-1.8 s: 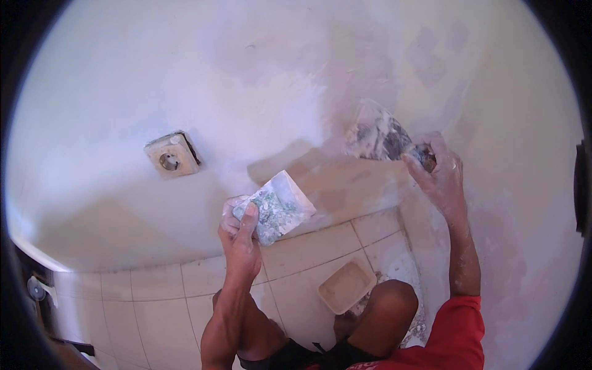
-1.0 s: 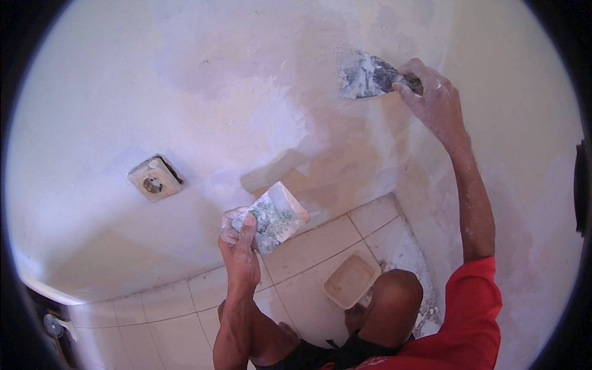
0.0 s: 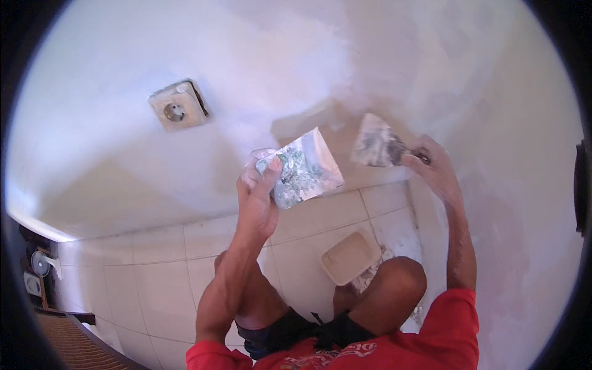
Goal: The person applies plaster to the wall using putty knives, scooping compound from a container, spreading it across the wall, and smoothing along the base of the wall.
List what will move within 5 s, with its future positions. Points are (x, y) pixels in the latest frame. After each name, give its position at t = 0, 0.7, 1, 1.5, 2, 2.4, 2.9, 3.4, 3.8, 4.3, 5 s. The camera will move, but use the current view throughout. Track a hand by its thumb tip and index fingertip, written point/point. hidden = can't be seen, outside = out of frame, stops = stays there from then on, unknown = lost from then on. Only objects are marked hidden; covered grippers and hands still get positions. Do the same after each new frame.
dark-handled putty knife: (386, 147) (418, 102) (429, 60) (454, 79) (414, 65) (465, 103) (412, 119) (408, 97) (461, 114) (386, 164) (430, 130)
green-stained flat scraper: (301, 169) (297, 170) (306, 168) (312, 171) (304, 174) (306, 173) (295, 165) (291, 167) (300, 169) (313, 176) (305, 175)
left hand: (279, 161)/(280, 156) (283, 180)/(275, 176) (290, 177)/(288, 170) (299, 175)/(295, 169) (290, 180)/(287, 175) (289, 171)/(287, 168) (272, 160)/(270, 157) (268, 162)/(265, 157) (276, 164)/(275, 159) (289, 164)/(290, 161) (285, 164)/(284, 164)
right hand: (409, 164)/(410, 155) (444, 125)/(454, 117) (452, 72)/(457, 68) (470, 97)/(475, 91) (431, 82)/(442, 68) (478, 123)/(483, 119) (425, 142)/(432, 133) (424, 116)/(433, 105) (467, 132)/(475, 126) (406, 178)/(407, 167) (441, 143)/(449, 139)

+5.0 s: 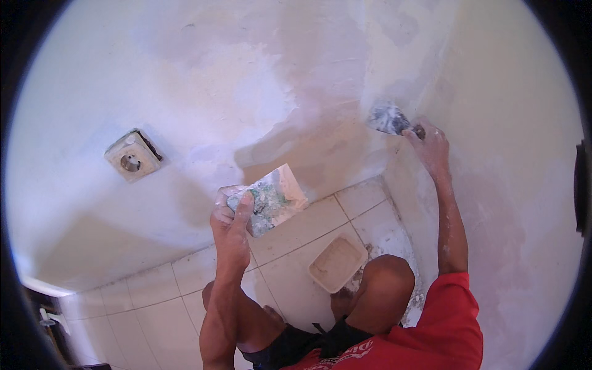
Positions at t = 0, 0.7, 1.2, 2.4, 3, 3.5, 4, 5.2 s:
dark-handled putty knife: (394, 122) (412, 20) (353, 47) (354, 24) (334, 152) (368, 77) (363, 128) (342, 144)
green-stained flat scraper: (269, 200) (275, 201) (267, 201) (269, 199) (264, 201) (263, 200) (251, 202) (244, 214)
left hand: (246, 193)/(246, 192) (247, 198)/(249, 194) (238, 200)/(244, 197) (241, 199)/(247, 196) (235, 202)/(240, 198) (235, 200)/(235, 197) (226, 203)/(226, 198) (223, 212)/(223, 199)
right hand: (407, 133)/(416, 128) (419, 49)/(418, 18) (362, 75)/(358, 47) (360, 47)/(358, 18) (344, 172)/(339, 148) (378, 108)/(377, 80) (365, 159)/(367, 135) (341, 167)/(350, 142)

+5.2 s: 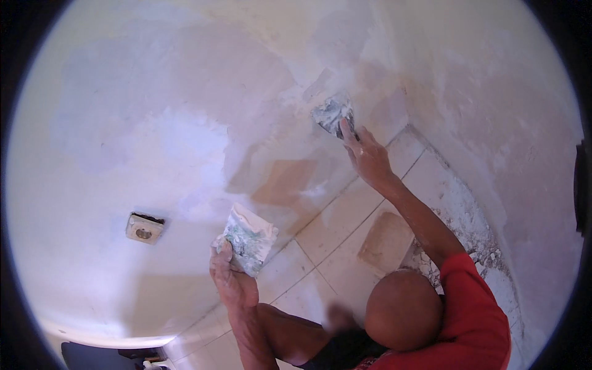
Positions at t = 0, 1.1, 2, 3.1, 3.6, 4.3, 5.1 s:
dark-handled putty knife: (339, 122) (335, 206) (349, 221) (352, 215) (359, 217) (342, 138) (325, 121)
green-stained flat scraper: (246, 240) (244, 233) (245, 224) (301, 209) (300, 212) (283, 260) (293, 279)
left hand: (224, 247)/(226, 231) (223, 245)/(224, 233) (228, 236)/(229, 225) (300, 217)/(302, 204) (288, 227)/(292, 214) (271, 262)/(271, 256) (281, 283)/(279, 277)
right hand: (348, 147)/(345, 118) (346, 222)/(339, 199) (366, 228)/(352, 242) (371, 223)/(355, 226) (381, 227)/(367, 241) (340, 154)/(344, 123) (329, 149)/(332, 116)

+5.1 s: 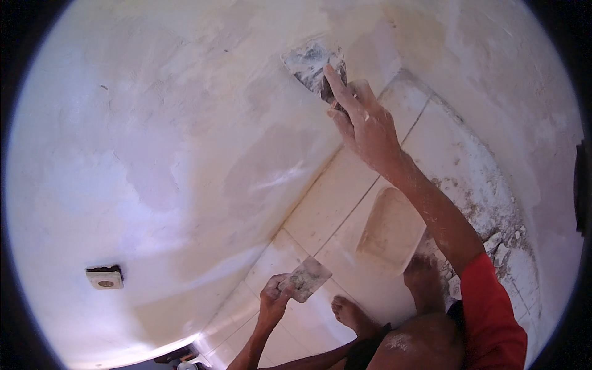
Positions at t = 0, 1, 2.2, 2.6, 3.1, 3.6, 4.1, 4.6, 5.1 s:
dark-handled putty knife: (323, 79) (317, 93) (307, 119) (377, 186) (412, 223) (397, 229) (397, 211) (409, 219) (397, 228)
green-stained flat scraper: (305, 278) (307, 280) (308, 279) (297, 273) (337, 265) (337, 268) (340, 271) (359, 287) (359, 285)
beige plastic tub: (392, 228) (392, 228) (392, 228) (392, 228) (379, 234) (383, 233) (386, 236) (396, 237) (397, 229)
left hand: (291, 285)/(289, 277) (294, 286)/(293, 277) (292, 284)/(294, 277) (284, 266)/(291, 261) (351, 240)/(351, 236) (355, 244)/(353, 239) (359, 247)/(357, 245) (375, 259)/(371, 244) (372, 259)/(368, 241)
right hand: (334, 117)/(332, 69) (327, 125)/(324, 81) (308, 147)/(308, 102) (376, 195)/(369, 169) (431, 232)/(429, 216) (414, 224)/(414, 219) (414, 211)/(414, 210) (427, 226)/(426, 221) (412, 228)/(415, 221)

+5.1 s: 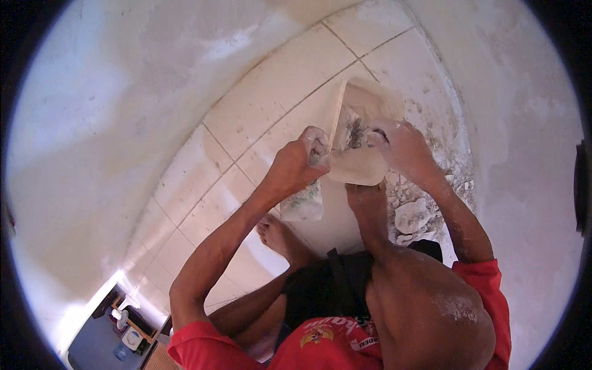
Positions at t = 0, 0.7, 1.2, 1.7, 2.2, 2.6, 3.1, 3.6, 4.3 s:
dark-handled putty knife: (358, 134) (396, 103) (381, 98) (440, 79) (405, 78) (404, 89) (395, 78) outside outside
green-stained flat scraper: (303, 196) (290, 121) (305, 103) (298, 82) (290, 97) (259, 88) (212, 141) (198, 192) (202, 192)
beige plastic tub: (364, 132) (345, 129) stops
left hand: (322, 165)/(319, 142) (275, 118)/(276, 111) (292, 96)/(297, 86) (266, 81)/(266, 75) (270, 81)/(262, 77) (232, 83)/(223, 75) (183, 140)/(190, 123) (178, 193)/(187, 174) (184, 190)/(192, 172)
right hand: (377, 138)/(380, 131) (424, 137)/(424, 118) (411, 117)/(407, 99) (447, 116)/(448, 94) (459, 121)/(442, 92) (453, 123)/(441, 90) (420, 103)/(391, 83) outside outside

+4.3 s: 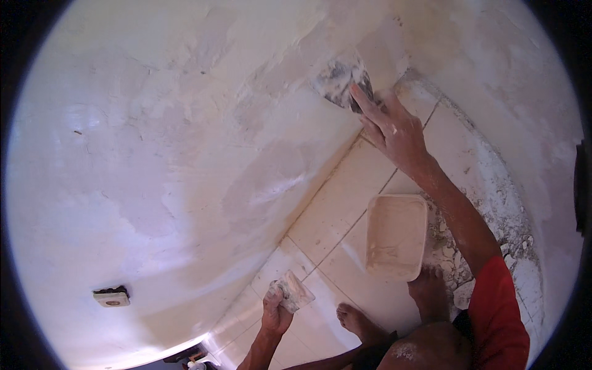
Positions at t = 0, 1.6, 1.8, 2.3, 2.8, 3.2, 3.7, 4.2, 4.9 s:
dark-handled putty knife: (350, 90) (328, 88) (295, 142) (317, 103) (299, 115) (319, 91) (363, 51) (358, 85) (339, 88)
right hand: (367, 117)/(355, 84) (323, 117)/(331, 72) (309, 176)/(299, 133) (334, 138)/(323, 104) (305, 148)/(305, 104) (323, 127)/(325, 80) (373, 91)/(372, 51) (364, 112)/(362, 75) (353, 127)/(344, 84)

